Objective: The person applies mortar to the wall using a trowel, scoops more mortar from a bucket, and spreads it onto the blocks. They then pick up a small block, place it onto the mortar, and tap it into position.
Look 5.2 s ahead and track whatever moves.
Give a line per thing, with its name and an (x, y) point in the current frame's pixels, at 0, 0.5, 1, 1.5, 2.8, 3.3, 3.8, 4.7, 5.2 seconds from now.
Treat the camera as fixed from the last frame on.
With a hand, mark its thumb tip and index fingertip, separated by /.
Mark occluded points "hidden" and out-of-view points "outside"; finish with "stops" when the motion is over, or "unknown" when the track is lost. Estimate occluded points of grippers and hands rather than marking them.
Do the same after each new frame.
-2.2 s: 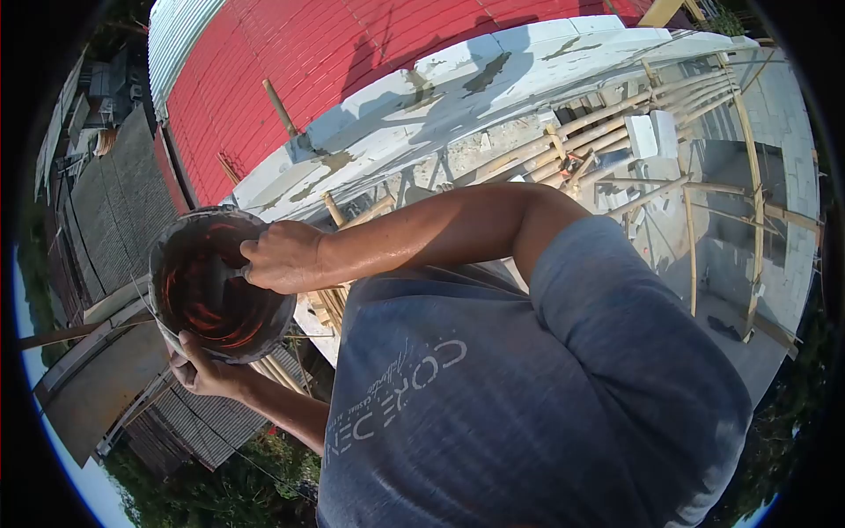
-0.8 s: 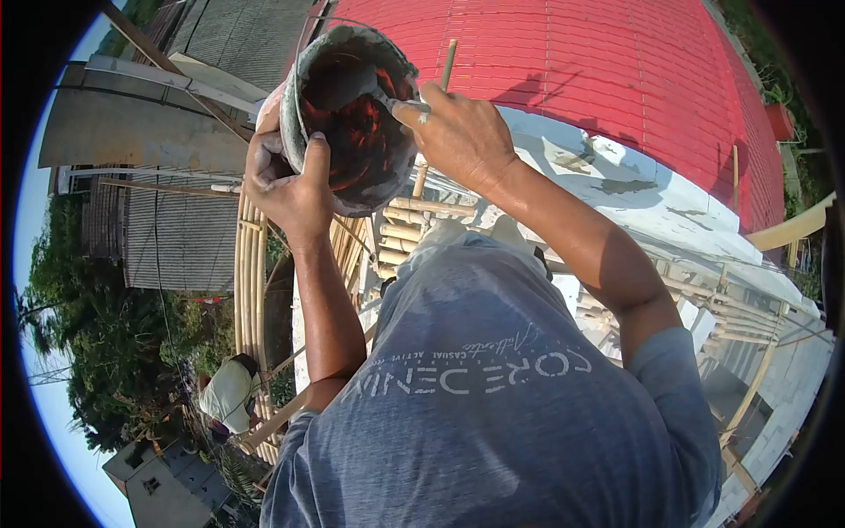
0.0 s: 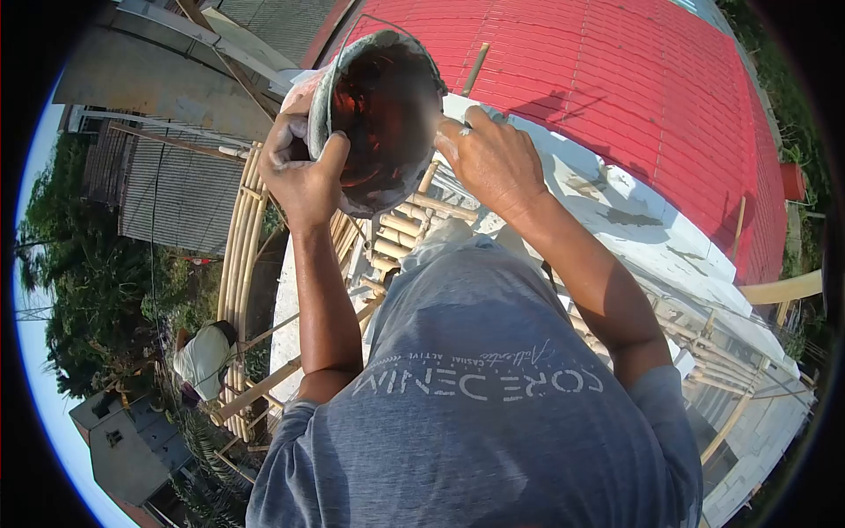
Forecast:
mortar-stained orange bucket: (370, 125) (327, 113) (357, 163) (323, 123) (246, 109) (219, 113) (228, 134) (275, 138) (292, 141)
steel trowel with wooden handle: (429, 121) (388, 112) (413, 179) (372, 167) (421, 79) (422, 152) (430, 92) (394, 151) (399, 126)
left hand: (339, 131)/(328, 116) (302, 150)/(280, 119) (333, 184)/(318, 174) (287, 142)/(270, 153) (193, 129)/(184, 150) (158, 144)/(152, 159) (156, 152)/(145, 169) (222, 106)/(199, 122) (250, 104)/(226, 119)
right hand: (441, 143)/(444, 124) (417, 146)/(413, 117) (434, 168)/(436, 182) (440, 151)/(414, 183) (475, 186)/(451, 153) (480, 173)/(463, 193) (496, 119)/(492, 85) (467, 178)/(441, 146) (458, 178)/(449, 140)

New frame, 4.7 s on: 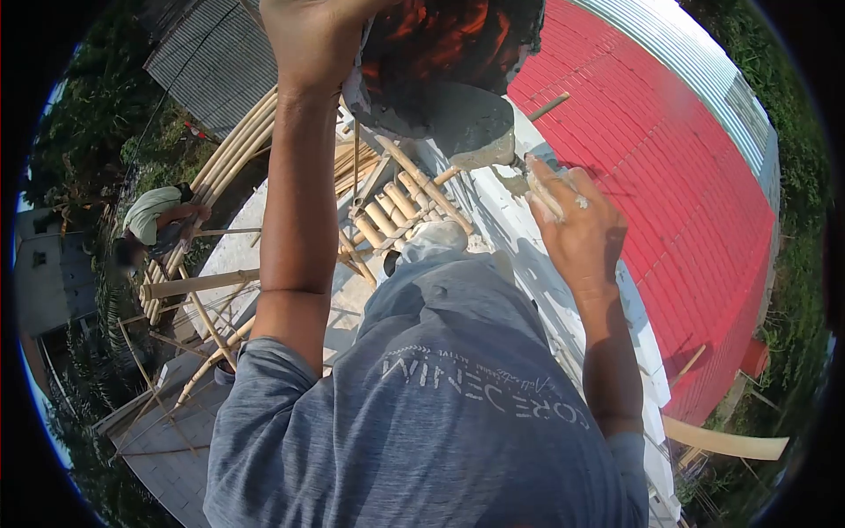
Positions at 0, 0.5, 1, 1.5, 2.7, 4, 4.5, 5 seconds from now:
mortar-stained orange bucket: (442, 55) (452, 73) (484, 106) (358, 113) (329, 339) hidden hidden hidden
steel trowel with wooden handle: (491, 140) (508, 122) (473, 140) (466, 120) (509, 186) (640, 295) (604, 359) (604, 358)
left hand: outside (444, 10)/(414, 2) (486, 38)/(462, 23) (336, 95)/(321, 105) (342, 314)/(345, 309) (396, 169)/(398, 163) (431, 135)/(435, 133) (463, 146)/(479, 143)
right hand: (536, 202)/(535, 163) (529, 197)/(539, 162) (512, 194)/(519, 177) (490, 188)/(503, 164) (522, 239)/(528, 232) (599, 274)/(591, 276) (567, 314)/(571, 329) (576, 310)/(579, 320)

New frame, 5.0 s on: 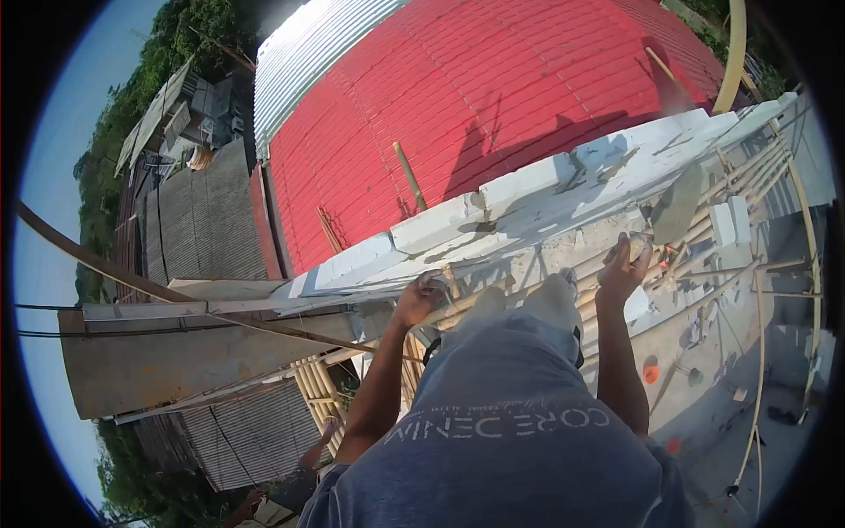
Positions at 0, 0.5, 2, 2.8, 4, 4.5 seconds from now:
steel trowel with wooden handle: (671, 215) (636, 256) (535, 225) (540, 221) (537, 223) (545, 231)
left hand: (440, 289)/(439, 271) (505, 183)/(502, 171) (523, 165)/(503, 147) (526, 164)/(505, 146) unknown
right hand: (622, 233)/(631, 229) (606, 273)/(611, 273) (522, 237)/(530, 239) (528, 237)/(534, 238) (525, 242)/(532, 240) (534, 248)/(539, 246)

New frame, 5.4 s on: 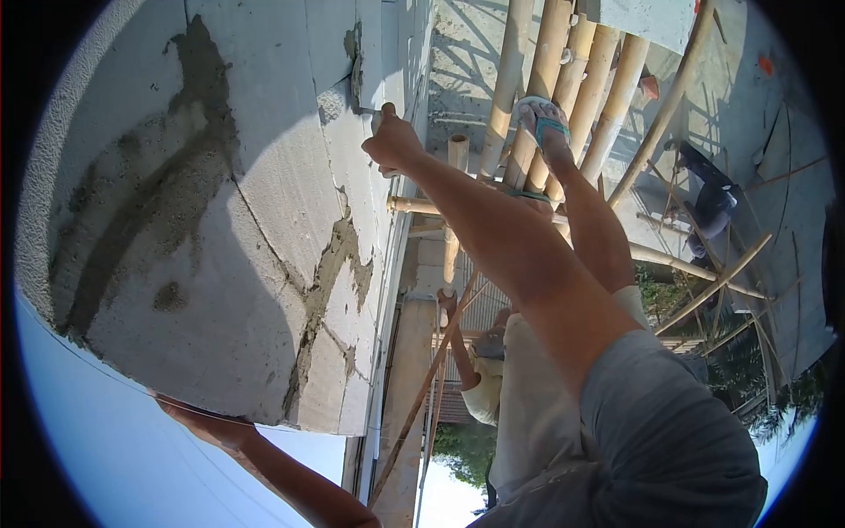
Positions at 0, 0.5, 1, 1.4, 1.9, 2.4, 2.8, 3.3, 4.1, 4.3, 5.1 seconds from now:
steel trowel with wooden handle: (358, 87) (678, 205) (763, 332) (721, 332) hidden (712, 368) (735, 410) outside hidden hidden (167, 45)
left hand: (158, 399)/(154, 367) (157, 370)/(165, 329) (301, 435)/(249, 411) (427, 436)/(427, 409) (389, 420)/(389, 394) (407, 411)/(412, 393) (390, 419)/(393, 401) (456, 428)/(457, 416) (506, 491)/(507, 475) (517, 482)/(518, 465) (521, 505)/(519, 486)
right hand: (382, 141)/(389, 119) (620, 239)/(641, 205) (727, 361)/(738, 350) (708, 356)/(712, 349) (809, 376)/(808, 353) (714, 388)/(721, 365) (723, 430)/(723, 405) unknown

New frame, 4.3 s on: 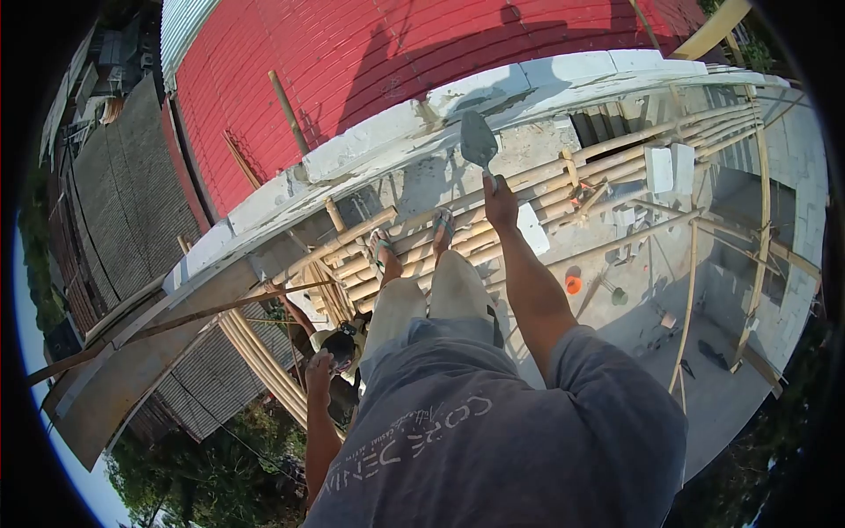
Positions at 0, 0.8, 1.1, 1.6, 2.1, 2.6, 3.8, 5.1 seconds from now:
steel trowel with wooden handle: (479, 145) (466, 133) (520, 151) (489, 119) (449, 121) (349, 171) (242, 239) (245, 221)
left hand: (323, 352)/(324, 346) (325, 363)/(322, 357) (331, 337)/(331, 329) (329, 344)/(327, 338) (332, 343)/(332, 337) (315, 328)/(318, 322) (327, 351)/(334, 346) (313, 367)/(317, 360)
right hand: (485, 173)/(492, 177) (460, 163)/(475, 156) (506, 180)/(521, 182) (496, 145)/(510, 138) (458, 150)/(471, 141) (370, 207)/(374, 196) (274, 256)/(256, 238) (254, 248)/(261, 228)

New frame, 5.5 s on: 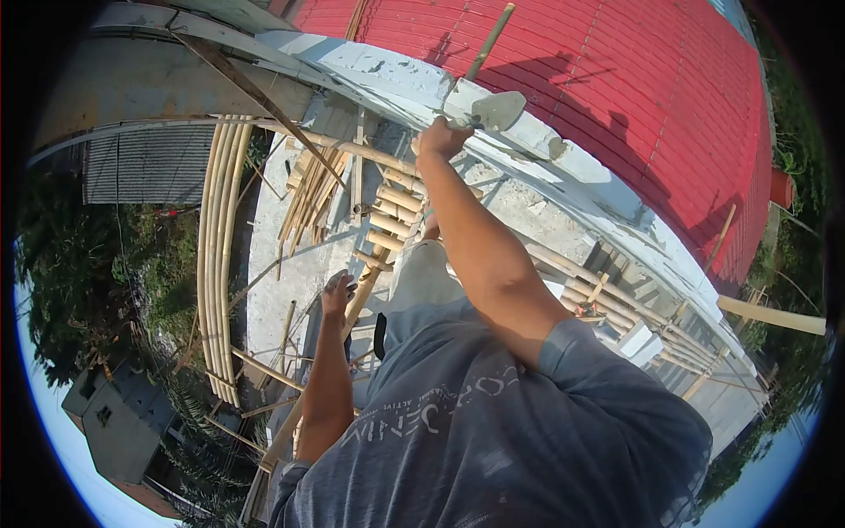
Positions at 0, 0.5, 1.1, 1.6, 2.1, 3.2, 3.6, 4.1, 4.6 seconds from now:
steel trowel with wooden handle: (492, 114) (431, 80) (488, 71) (466, 64) (445, 72) (469, 65) (442, 81) (492, 77) (498, 73)
right hand: (435, 118)/(448, 117) (422, 121)/(435, 111) (455, 105)/(463, 99) (446, 107)/(453, 100) (444, 108)/(453, 102) (431, 103)/(441, 93) (441, 116)/(453, 107) (459, 111)/(467, 105) (449, 108)/(456, 102)

